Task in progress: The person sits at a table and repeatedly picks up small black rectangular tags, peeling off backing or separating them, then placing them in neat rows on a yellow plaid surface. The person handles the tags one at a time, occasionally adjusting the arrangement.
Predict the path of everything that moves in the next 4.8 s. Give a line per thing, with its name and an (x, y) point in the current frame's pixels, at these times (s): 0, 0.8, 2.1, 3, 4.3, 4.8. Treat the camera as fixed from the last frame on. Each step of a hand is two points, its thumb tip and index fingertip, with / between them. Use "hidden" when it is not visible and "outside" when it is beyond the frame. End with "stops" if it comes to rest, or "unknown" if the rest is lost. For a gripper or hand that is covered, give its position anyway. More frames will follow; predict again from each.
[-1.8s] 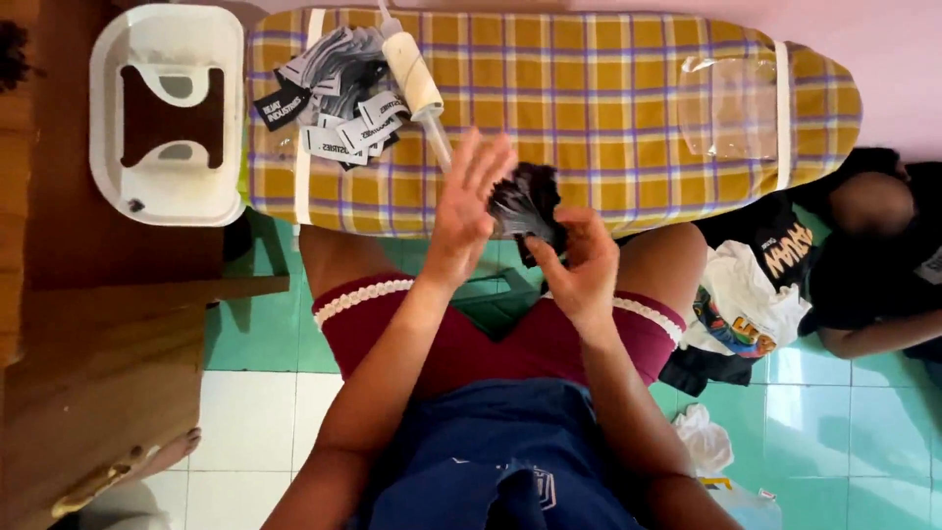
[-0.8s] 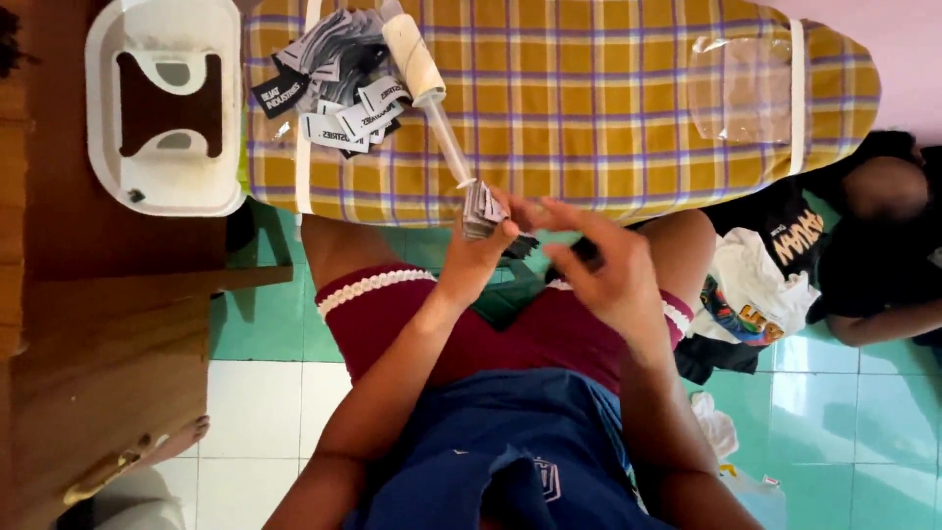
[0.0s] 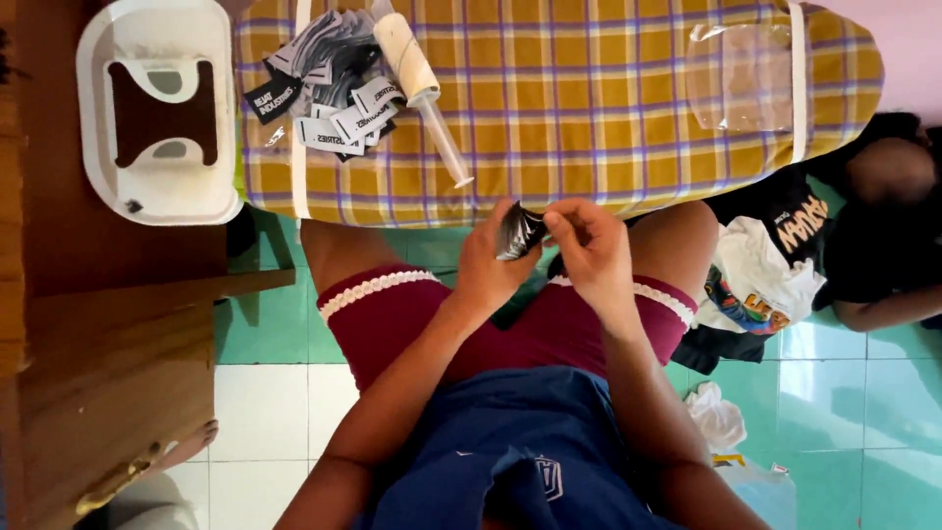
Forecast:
stack of black tags: (515, 233) (497, 236) (498, 260) (481, 111) (495, 124) (490, 120)
black printed tag: hidden (581, 208) (556, 97) (569, 102) (579, 55) (579, 55)
black printed tag: hidden hidden hidden hidden (528, 124) (568, 107)
left hand: (542, 242)/(514, 204) (547, 259)/(512, 243) (513, 279)/(507, 252) (507, 120)/(476, 98) (515, 111)/(508, 99) (500, 104)/(499, 96)
right hand: (548, 216)/(540, 215) (609, 192)/(621, 187) (536, 129)/(556, 113) (522, 156)/(541, 102) (540, 117)/(542, 110) (583, 94)/(595, 77)

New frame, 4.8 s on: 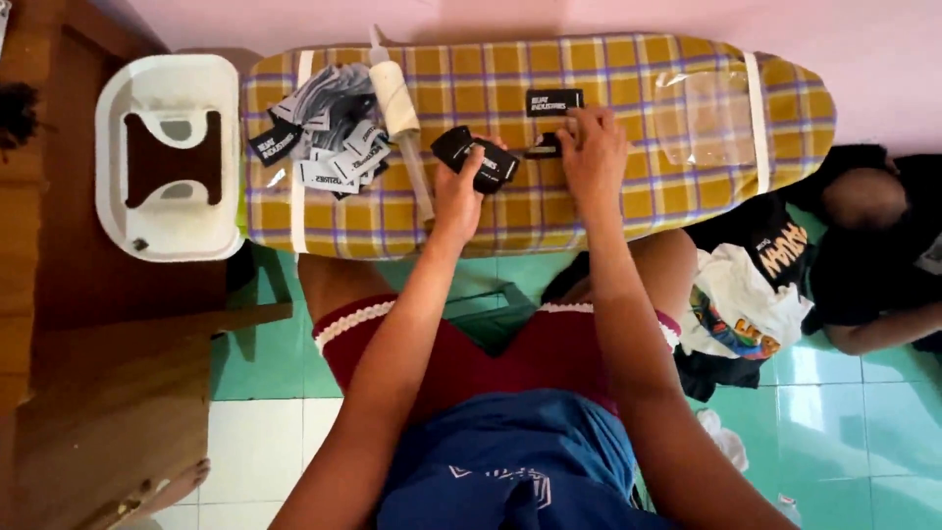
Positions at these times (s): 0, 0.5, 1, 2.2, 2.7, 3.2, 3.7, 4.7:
black printed tag: (548, 146) (554, 134) (558, 127) stops
black printed tag: hidden hidden hidden hidden hidden hidden (534, 164) (565, 178)
right hand: (560, 135)/(570, 119) (516, 171)/(533, 133) (536, 156)/(526, 148) (517, 201)/(532, 161) (516, 207)/(536, 167) (508, 176)/(518, 163) (550, 162)/(545, 153) (528, 229)/(542, 188)

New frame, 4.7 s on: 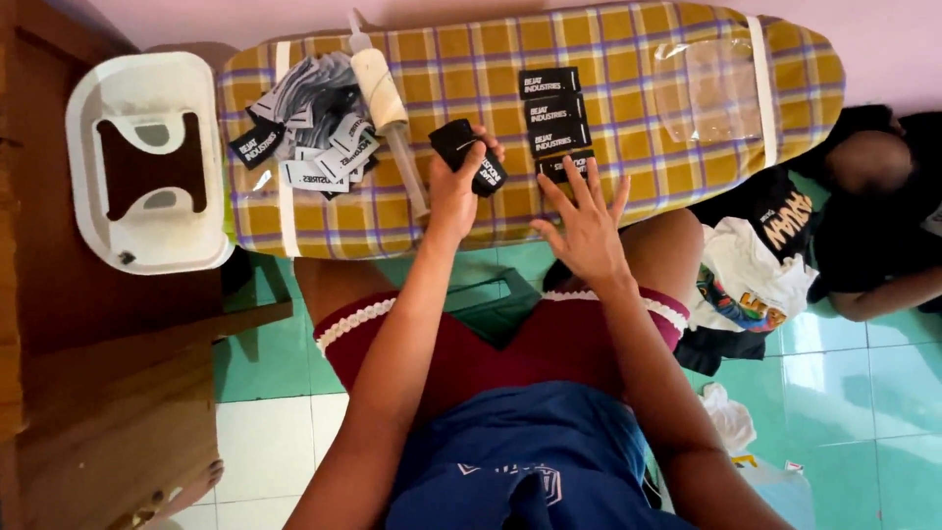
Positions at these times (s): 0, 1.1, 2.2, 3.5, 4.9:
right hand: (528, 221)/(541, 177) (513, 176)/(525, 153) (611, 111)/(610, 92) (651, 127)/(677, 102) (630, 133)/(613, 122)

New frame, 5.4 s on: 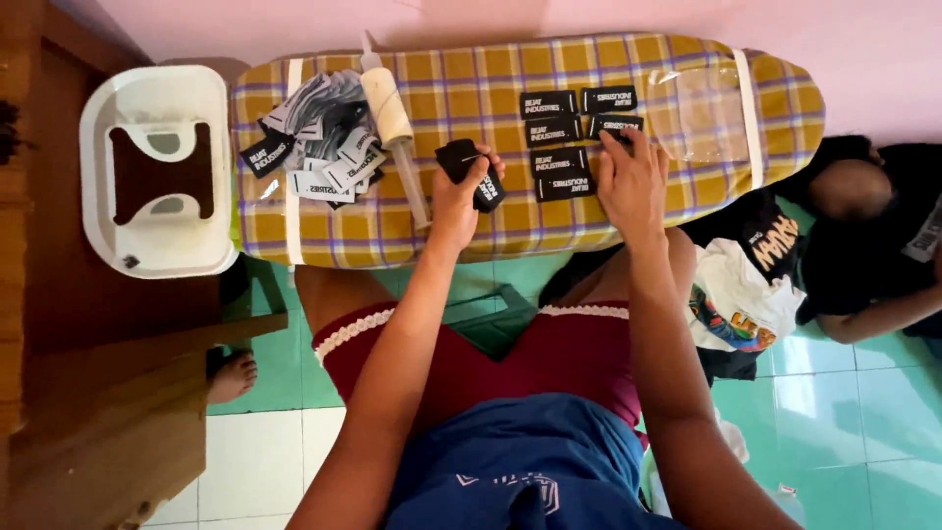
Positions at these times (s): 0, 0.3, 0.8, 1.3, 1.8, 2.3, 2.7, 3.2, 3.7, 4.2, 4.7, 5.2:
black printed tag: (565, 185) (565, 185) (565, 185) (565, 185) (565, 185) (565, 185) (561, 190) (542, 206) (552, 203) (561, 189) (562, 185) (568, 184)
black printed tag: (615, 128) (614, 143) (625, 175) (635, 176) (630, 177) stops
right hand: (605, 153)/(603, 136) (621, 170)/(618, 150) (659, 205)/(635, 177) (626, 209)/(618, 182) (608, 212)/(606, 179) (598, 215)/(606, 178) (532, 240)/(544, 195) (524, 242)/(541, 218) (529, 244)/(543, 211) (513, 237)/(537, 194) (514, 230)/(539, 186) (483, 185)/(490, 158)

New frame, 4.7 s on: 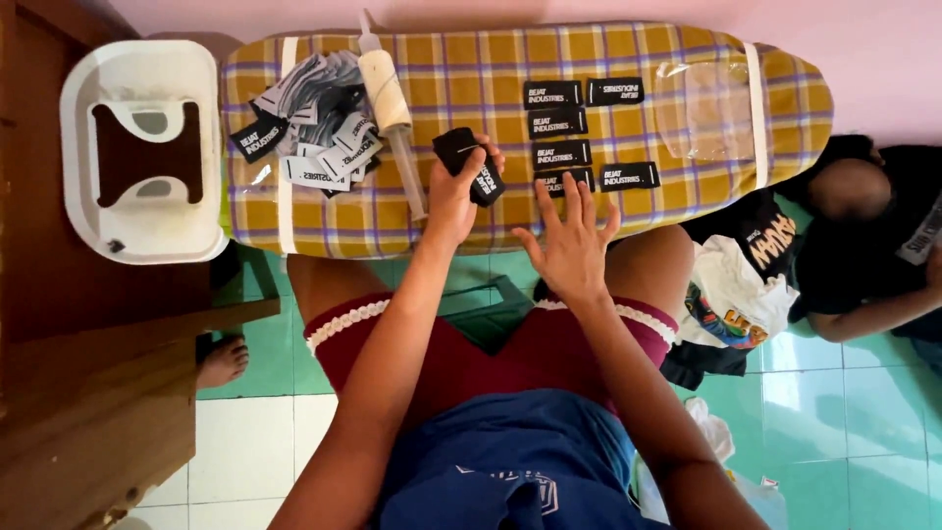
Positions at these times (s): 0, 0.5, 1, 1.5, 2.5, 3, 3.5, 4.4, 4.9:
black printed tag: hidden hidden (520, 178) (582, 211) (569, 212) stops
left hand: (486, 147)/(487, 141) (505, 162)/(491, 156) (522, 179)/(505, 166) (498, 155)/(493, 160) (497, 157)/(492, 162) (494, 159)/(492, 163) (512, 170)/(498, 161) (510, 166)/(495, 162) (497, 162)/(494, 156)
right hand: (512, 227)/(539, 182) (482, 180)/(490, 152) (540, 170)/(543, 160) (593, 210)/(602, 195) (563, 226)/(565, 217) (521, 247)/(540, 215) (510, 180)/(527, 146) (647, 204)/(656, 211) (600, 228)/(614, 210)

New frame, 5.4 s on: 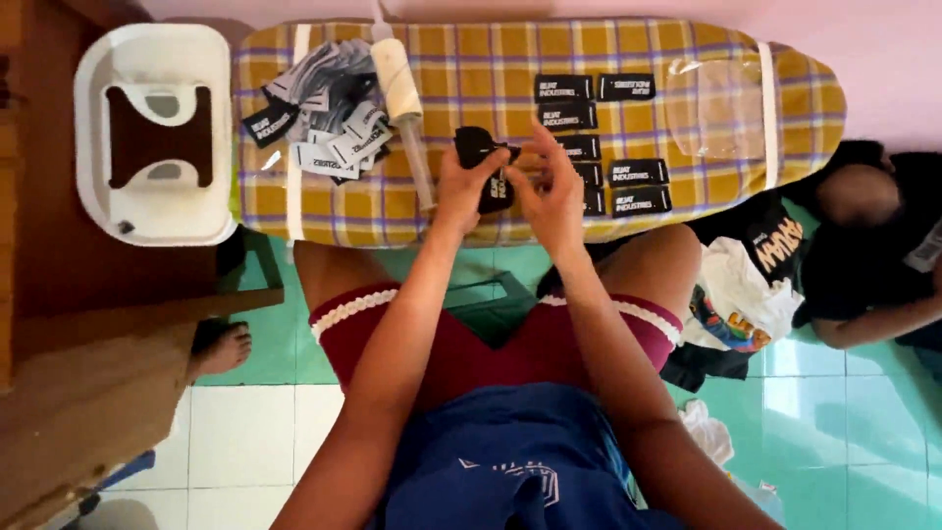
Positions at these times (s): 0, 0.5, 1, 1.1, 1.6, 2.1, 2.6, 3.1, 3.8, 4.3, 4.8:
stack of black tags: (484, 165) (484, 166) (485, 167) (485, 168) (485, 166) (487, 170) (480, 166) (480, 165) (504, 120) (492, 114) (471, 127)
black printed tag: hidden (600, 136) (636, 114) stops
black printed tag: hidden hidden hidden hidden hidden hidden (610, 145) (634, 140) stops
left hand: (512, 147)/(499, 154) (505, 148)/(501, 148) (502, 150)/(501, 152) (500, 150)/(500, 153) (506, 147)/(504, 148) (515, 155)/(499, 154) (506, 151)/(505, 148) (490, 156)/(485, 140) (506, 139)/(493, 96) (484, 120)/(484, 74) (533, 172)/(538, 168)
right hand: (510, 169)/(534, 122) (606, 138)/(630, 106) (642, 114)/(683, 77) (660, 125)/(655, 95) (619, 164)/(604, 122) (506, 184)/(513, 144) (622, 137)/(623, 122) (654, 141)/(683, 106) (638, 204)/(640, 192) (644, 201)/(639, 191) (633, 180)/(634, 173)

